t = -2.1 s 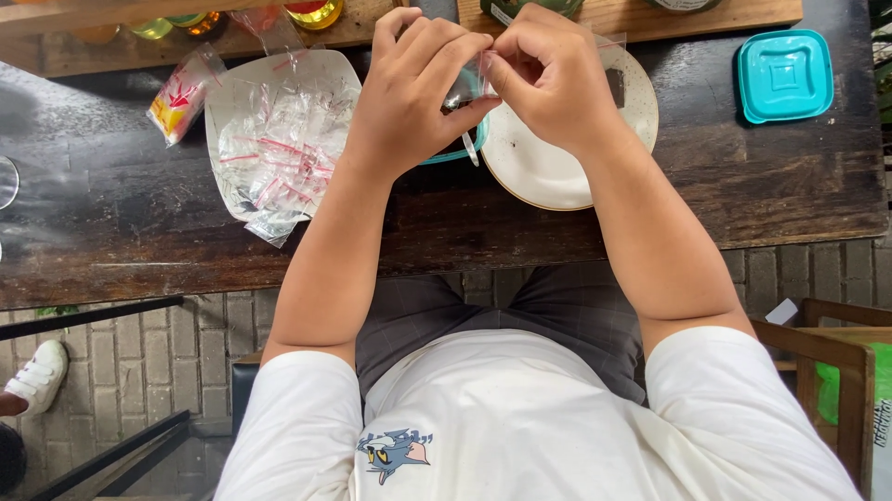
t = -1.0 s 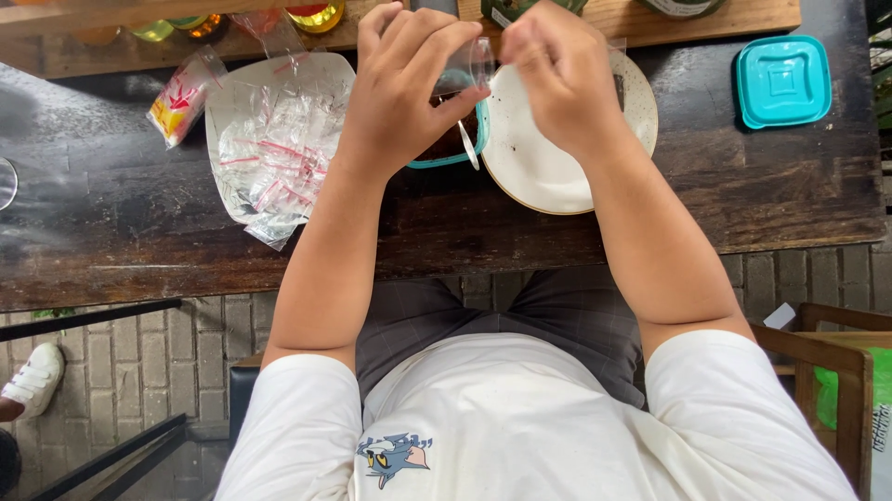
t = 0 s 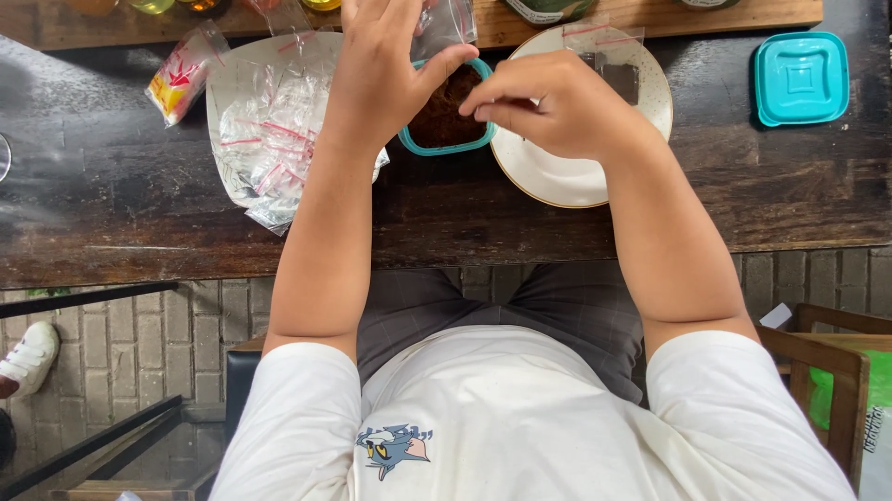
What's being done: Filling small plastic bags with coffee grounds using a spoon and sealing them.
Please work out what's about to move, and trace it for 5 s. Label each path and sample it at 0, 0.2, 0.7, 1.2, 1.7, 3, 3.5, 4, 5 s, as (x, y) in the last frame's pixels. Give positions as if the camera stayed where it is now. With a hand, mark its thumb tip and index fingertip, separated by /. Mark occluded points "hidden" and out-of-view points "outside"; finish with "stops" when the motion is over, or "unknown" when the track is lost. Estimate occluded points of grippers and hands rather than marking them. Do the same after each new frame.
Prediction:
small clear zip bag: (446, 26) (440, 22) (419, 20) (410, 30) (414, 50) (433, 61) (427, 62) (405, 37) (402, 38)
small metal spoon: (499, 100) (494, 83) (488, 66) (498, 59) (518, 32) (486, 51) (476, 52) (501, 45) (482, 61)
left hand: (476, 46)/(436, 16) (465, 38)/outside (450, 29)/(403, 22) (443, 51)/(409, 17) (450, 73)/(428, 20) (468, 83)/(450, 36) (465, 80)/(446, 35) (439, 52)/(415, 13) (438, 51)/(407, 27)
right hand: (478, 112)/(466, 113) (485, 82)/(471, 89) (479, 73)/(476, 72) (504, 46)/(491, 63) outside/(522, 19) (504, 53)/(488, 46) (504, 51)/(485, 51) (529, 29)/(509, 35) (499, 52)/(488, 57)

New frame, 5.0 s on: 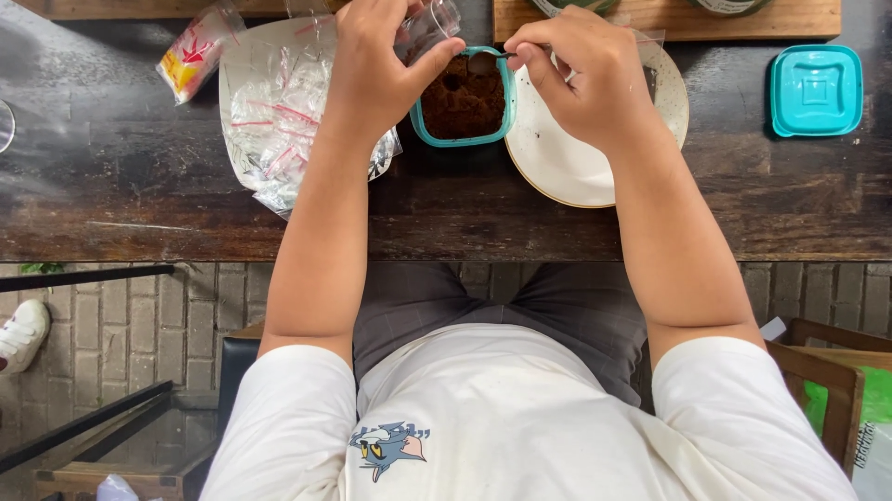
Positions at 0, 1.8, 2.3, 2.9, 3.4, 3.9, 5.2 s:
small clear zip bag: (426, 28) hidden (447, 49) (450, 46) (433, 25) (438, 31) (444, 49)
small metal spoon: (507, 54) (522, 55) (533, 27) (503, 40) (527, 40) (519, 59) (498, 43)
right hand: (524, 46)/(512, 51) (545, 24)/(532, 43) outside/(563, 4) (530, 40)/(510, 32) (564, 13)/(543, 32) (529, 38)/(516, 55) (518, 44)/(502, 39)

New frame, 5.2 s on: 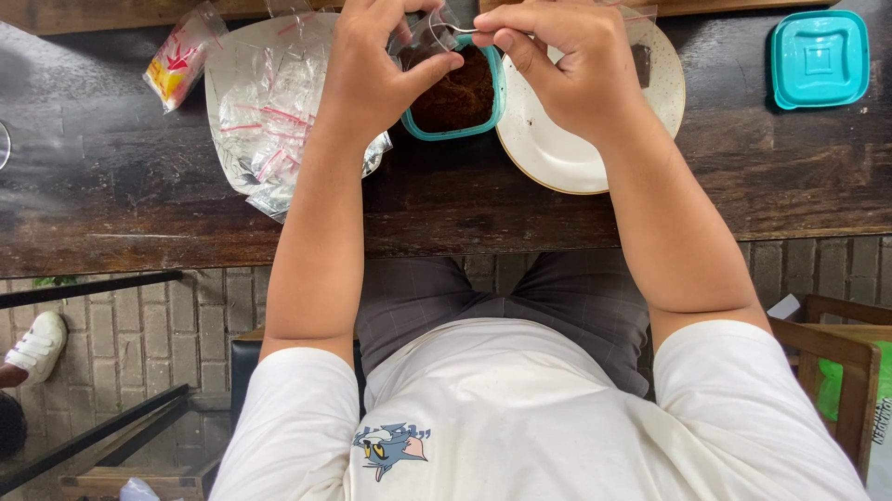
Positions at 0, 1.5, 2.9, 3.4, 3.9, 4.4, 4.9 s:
small clear zip bag: (424, 40) (415, 23) (412, 25) (413, 28) (413, 31) (421, 40) (425, 41)
small metal spoon: (477, 31) (502, 29) (507, 15) (490, 46) (500, 35) (506, 9) (482, 21)
left hand: (462, 58)/(437, 11) (450, 41)/outside (441, 43)/(422, 9) (444, 45)/(423, 6) (442, 48)/(423, 7) (452, 67)/(435, 20) (457, 60)/(436, 16)
right hand: (497, 31)/(481, 26) (522, 7)/(501, 24) outside/(517, 9) (502, 24)/(488, 40) (522, 9)/(503, 29) outside (507, 18)/(489, 12)

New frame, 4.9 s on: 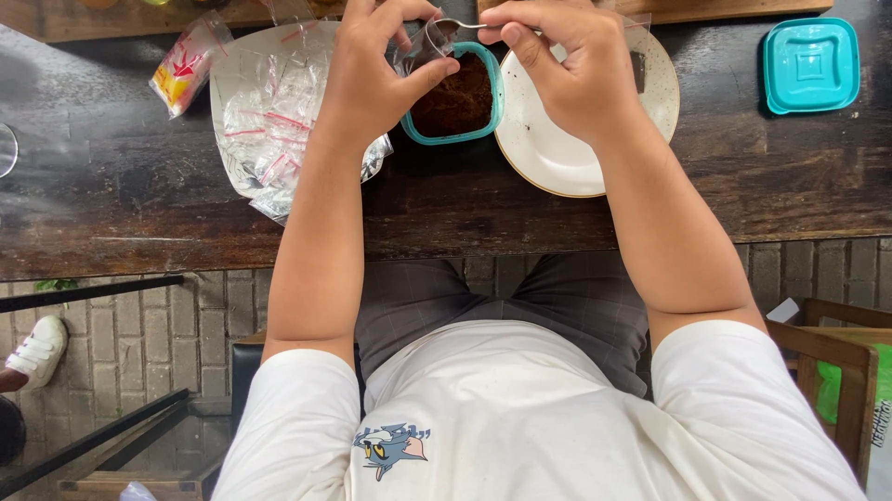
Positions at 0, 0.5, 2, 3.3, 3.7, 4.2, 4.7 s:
small clear zip bag: (424, 46) (393, 25) (422, 53) (418, 33) (417, 38) stops
small metal spoon: (479, 26) (511, 32) (502, 25) (491, 54) (501, 46) (509, 13) (476, 25)
left hand: (455, 64)/(435, 21) (406, 37)/outside (452, 79)/(439, 28) (447, 45)/(428, 12) (446, 53)/(426, 11) (458, 72)/(440, 24) (453, 62)/(434, 19)
right hand: (504, 23)/(486, 17) outside/(512, 20) outside (500, 34)/(487, 44) (520, 17)/(501, 34) outside/(515, 2) (513, 20)/(490, 14)

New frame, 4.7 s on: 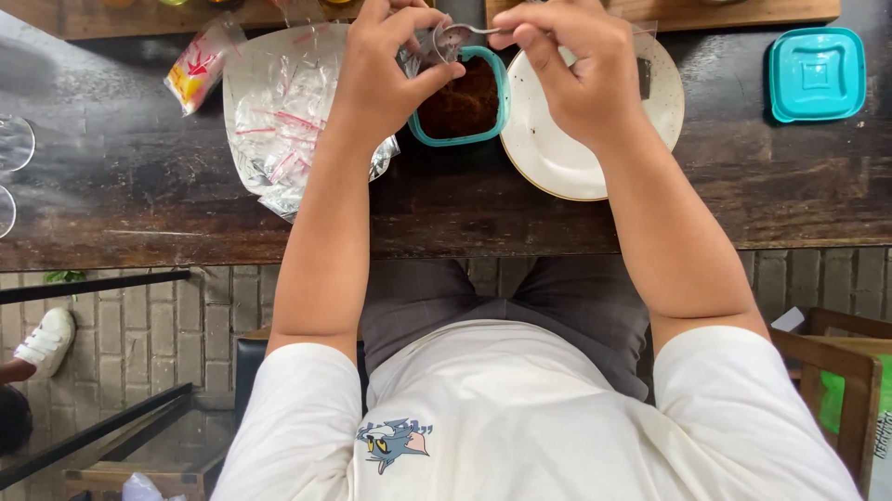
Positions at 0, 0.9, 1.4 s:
small clear zip bag: (433, 47) (451, 42) (497, 30)
small metal spoon: (488, 31) (523, 71) (523, 71)
left hand: (464, 67)/(446, 25) (481, 55)/(463, 20) (518, 63)/(505, 11)
right hand: (523, 27)/(502, 21) (512, 34)/(519, 6) (527, 21)/(524, 27)

